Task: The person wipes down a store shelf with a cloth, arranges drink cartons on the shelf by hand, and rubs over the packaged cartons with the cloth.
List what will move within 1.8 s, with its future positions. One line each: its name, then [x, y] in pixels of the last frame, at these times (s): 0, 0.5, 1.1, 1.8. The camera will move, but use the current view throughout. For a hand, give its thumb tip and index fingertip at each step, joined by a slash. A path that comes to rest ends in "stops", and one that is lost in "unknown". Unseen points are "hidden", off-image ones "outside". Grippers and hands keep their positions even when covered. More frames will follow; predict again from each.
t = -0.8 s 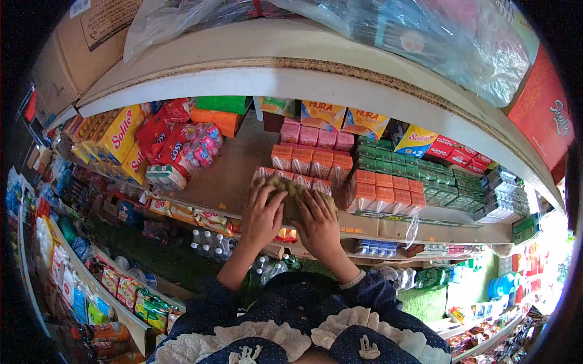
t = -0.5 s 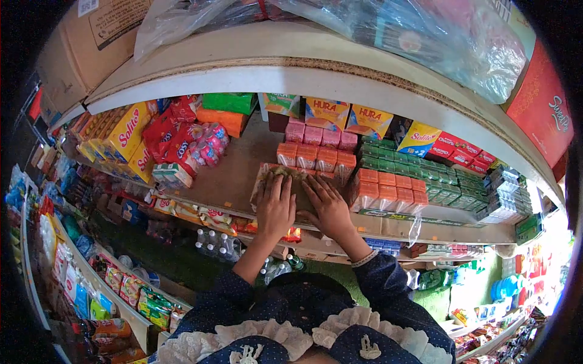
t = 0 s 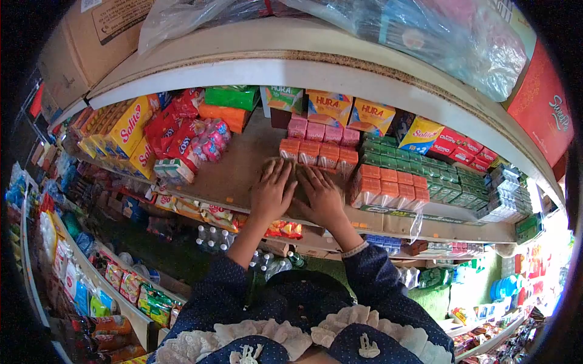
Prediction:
olive green cloth: [299, 182] [296, 194] [297, 198] [297, 201]
left hand: [294, 185]/[288, 164] [288, 199]/[283, 180] [285, 195]/[282, 188] [286, 189]/[284, 178]
right hand: [298, 200]/[301, 172] [303, 205]/[304, 184] [310, 206]/[307, 192] [312, 198]/[310, 180]

